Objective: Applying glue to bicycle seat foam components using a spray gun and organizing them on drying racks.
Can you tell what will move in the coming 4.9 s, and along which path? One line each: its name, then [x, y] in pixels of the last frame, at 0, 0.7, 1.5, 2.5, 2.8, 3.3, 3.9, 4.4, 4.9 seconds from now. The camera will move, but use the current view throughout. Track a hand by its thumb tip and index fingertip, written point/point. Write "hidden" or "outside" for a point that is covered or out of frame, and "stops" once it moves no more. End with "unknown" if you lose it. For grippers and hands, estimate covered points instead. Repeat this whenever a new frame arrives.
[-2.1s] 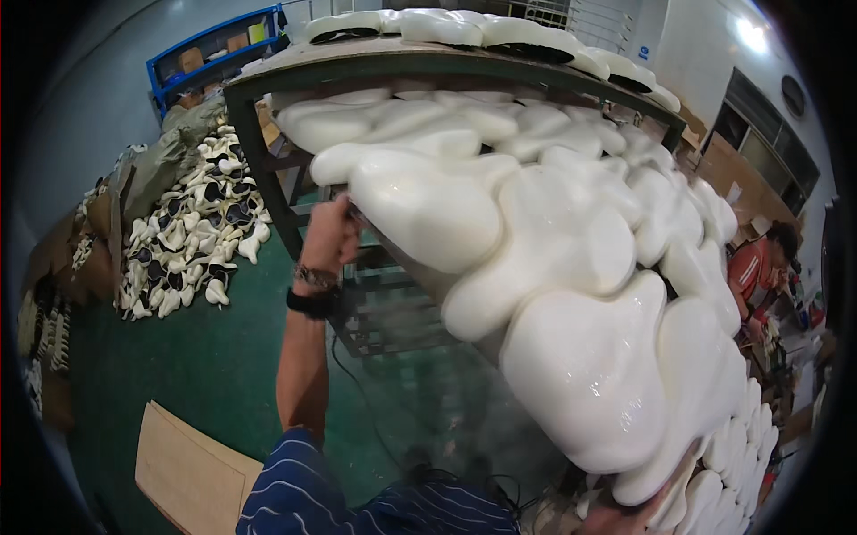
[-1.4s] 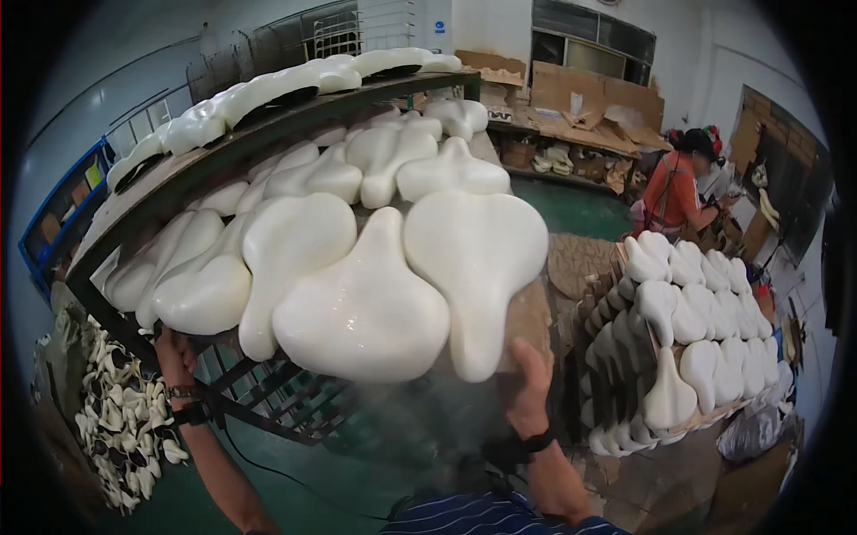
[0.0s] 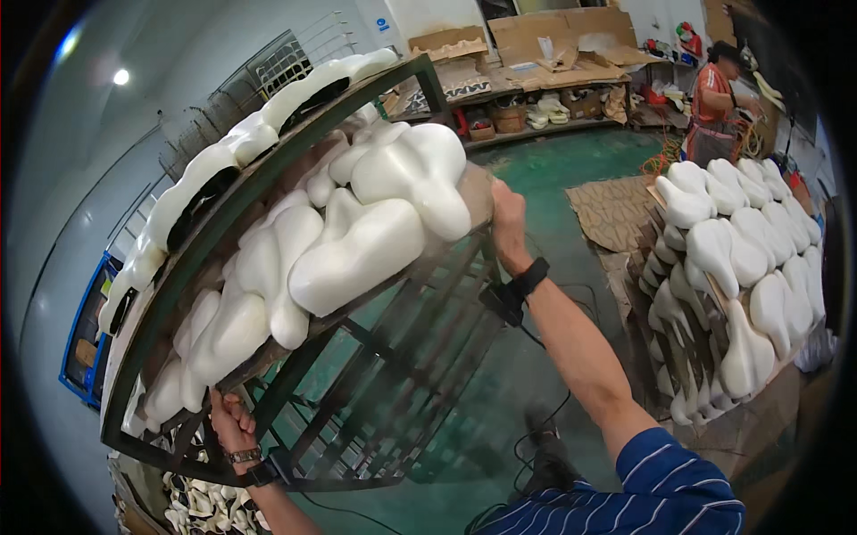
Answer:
wooden board of white foam saddles: [315, 241] [291, 238] [657, 451] stops
left hand: [208, 388]/[230, 400] [304, 376]/[275, 373] [317, 381]/[294, 385] [314, 394]/[290, 392] [302, 378]/[278, 382] [581, 480]/[583, 480] [655, 511]/[650, 507] [754, 484]/[749, 481] unknown
right hand: [501, 177]/[486, 201] [444, 146]/[461, 133] [445, 125]/[459, 115] [560, 419]/[564, 418] outside outside outside unknown

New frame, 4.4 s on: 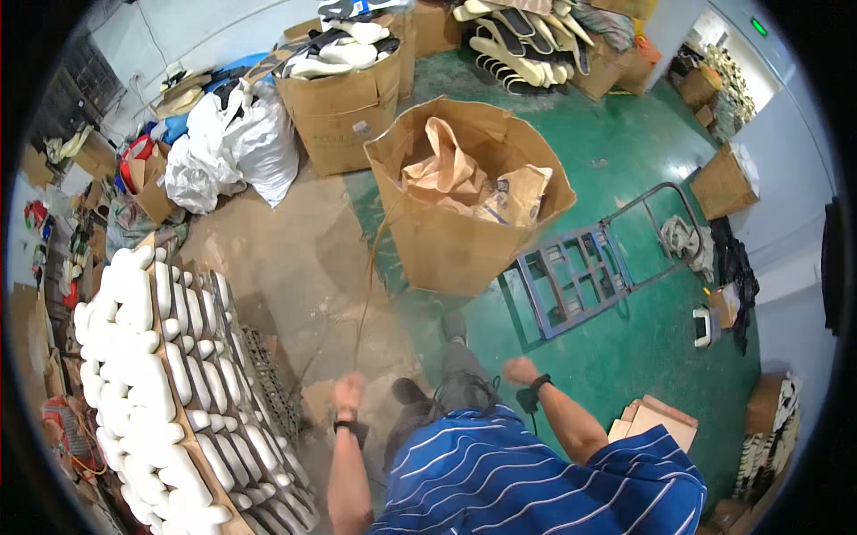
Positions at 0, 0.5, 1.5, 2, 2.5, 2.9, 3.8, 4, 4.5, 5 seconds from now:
metal spray gun with green nozzle: hidden [416, 199] [448, 208] [401, 68] outside [256, 20] [253, 340] [253, 400] [247, 442] hidden
yellowish spray gun hoses: [370, 281] [370, 281] [479, 315] [430, 274] [395, 271] [349, 289] [344, 311] [362, 337] [339, 314] [311, 285]
left hand: [362, 377]/[359, 379] [403, 215]/[373, 200] [467, 219]/[453, 206] [430, 334]/[393, 309] [367, 391]/[361, 388] [377, 394]/[373, 394] outside outside outside outside/[261, 504]
right hand: [505, 369]/[505, 374] [503, 261]/[500, 260] [454, 205]/[459, 216] [424, 92]/[415, 88] outside [264, 54]/[252, 59] [246, 357]/[245, 358] [249, 418]/[248, 415] [255, 470]/[245, 468] unknown

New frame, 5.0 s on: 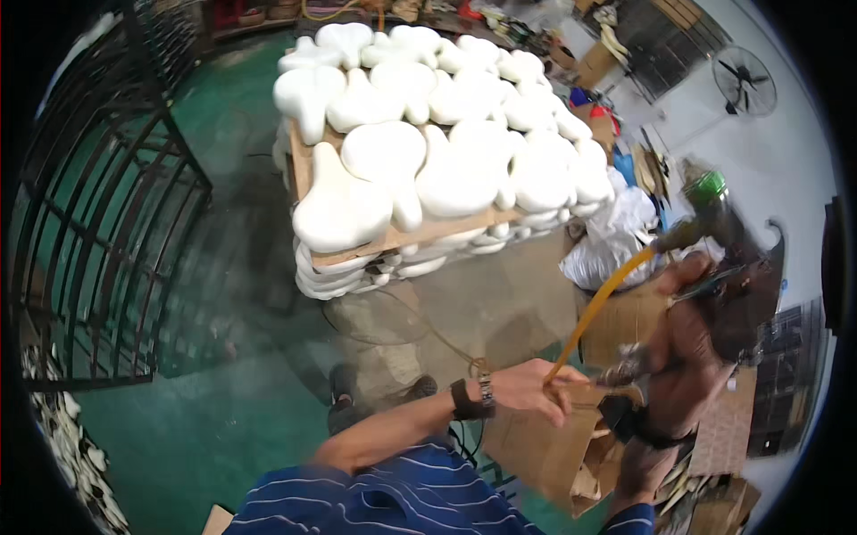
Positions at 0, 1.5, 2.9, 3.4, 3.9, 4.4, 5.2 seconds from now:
metal spray gun with green nozzle: [730, 261] [505, 351] [641, 197] [659, 188] [657, 175] [668, 176] [680, 182]
yellowish spray gun hoses: [569, 350] [424, 371] [564, 362] [585, 320] [601, 285] [612, 274] [617, 275]
left hand: [562, 423]/[587, 382] [359, 398]/[348, 399] [530, 386]/[519, 386] [570, 333]/[557, 336] [588, 291]/[582, 290] [599, 285]/[589, 287] [604, 282]/[596, 282]
right hand: [682, 306]/[703, 256] [492, 390]/[499, 250] [644, 220]/[621, 159] [661, 204]/[644, 158] [660, 189]/[640, 155] [675, 178]/[652, 149] [682, 178]/[668, 154]

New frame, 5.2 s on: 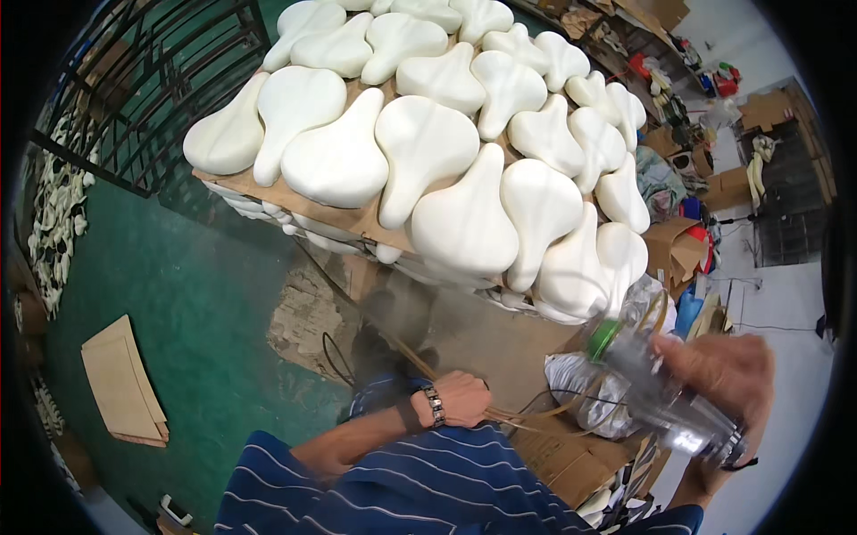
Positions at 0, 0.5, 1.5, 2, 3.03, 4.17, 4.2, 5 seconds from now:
metal spray gun with green nozzle: [663, 392] [672, 300] [697, 382] [680, 427] [704, 419] [707, 443] [707, 444] [714, 445]
yellowish spray gun hoses: [509, 419] [515, 419] [530, 442] [543, 441] [568, 449] [563, 453] [562, 453] [564, 463]
left hand: [481, 410]/[474, 403] [487, 413]/[484, 403] [508, 440]/[504, 432] [520, 434]/[519, 427] [552, 448]/[548, 439] [548, 445]/[541, 439] [548, 445]/[540, 439] [551, 454]/[547, 448]
right hand: [674, 388]/[692, 300] [655, 340]/[669, 236] [685, 411]/[706, 345] [680, 436]/[700, 384] [706, 443]/[714, 379] [701, 459]/[716, 413] [697, 468]/[712, 418] [712, 457]/[722, 425]

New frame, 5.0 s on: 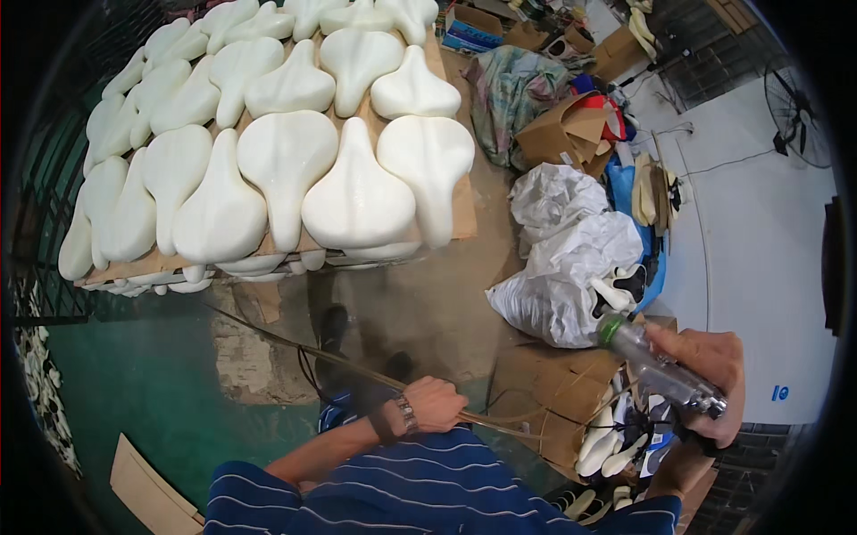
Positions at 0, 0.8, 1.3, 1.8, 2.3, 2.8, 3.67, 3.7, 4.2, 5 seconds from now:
wooden board of white foam saddles: [261, 120] [261, 120] [261, 120] [261, 120] [261, 120] [261, 120] [230, 116] [234, 110] [176, 108] [119, 125]
metal spray gun with green nozzle: [660, 366] [659, 393] outside outside hidden hidden hidden hidden hidden hidden
yellowish spray gun hoses: [482, 420] [444, 447] [418, 449] [388, 422] [365, 466] hidden hidden hidden hidden hidden
white foam saddle: [76, 245] [76, 245] [76, 245] [76, 245] [76, 245] [76, 245] [54, 269] [53, 267] hidden hidden
left hand: [456, 415]/[451, 408] [416, 432]/[411, 424] [367, 427]/[368, 420] [334, 368]/[325, 367] [363, 445]/[356, 437] [329, 395]/[344, 370] [139, 259]/[156, 272] [134, 259]/[150, 274] [69, 295]/[82, 314] unknown
right hand: [663, 391]/[664, 322] [640, 401]/[660, 316] outside/[613, 522] outside [460, 522]/[460, 520] [397, 405]/[410, 398] [499, 171]/[491, 168] [502, 168]/[493, 162] [501, 135]/[489, 119] [394, 158]/[385, 147]

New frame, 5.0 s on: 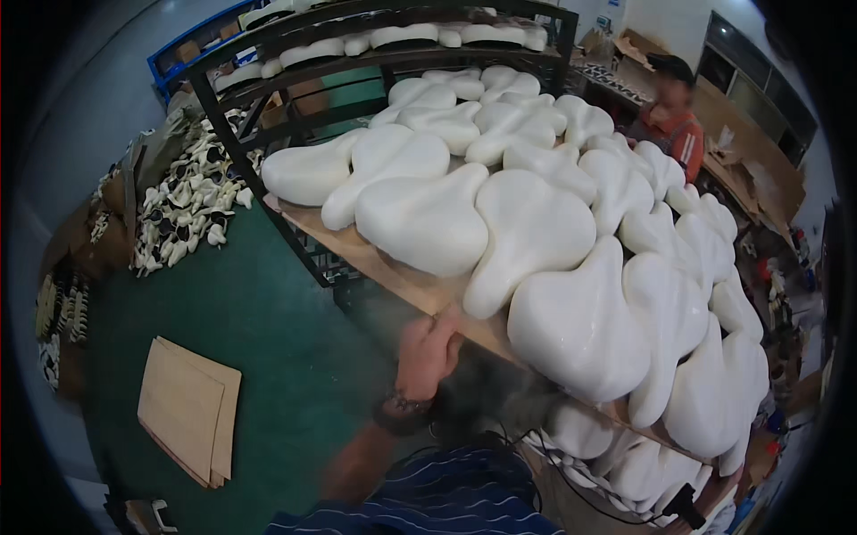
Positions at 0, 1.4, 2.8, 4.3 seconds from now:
wooden board of white foam saddles: [549, 214] [365, 137] [375, 150] [399, 113]
white foam saddle: [308, 171] [257, 138] hidden hidden
left hand: [454, 307]/[454, 343] [245, 155]/[245, 159] [241, 172]/[246, 176] [262, 140]/[268, 147]
right hand: [735, 442]/[732, 433] [409, 246]/[417, 243] [383, 190]/[371, 199] [478, 106]/[473, 119]

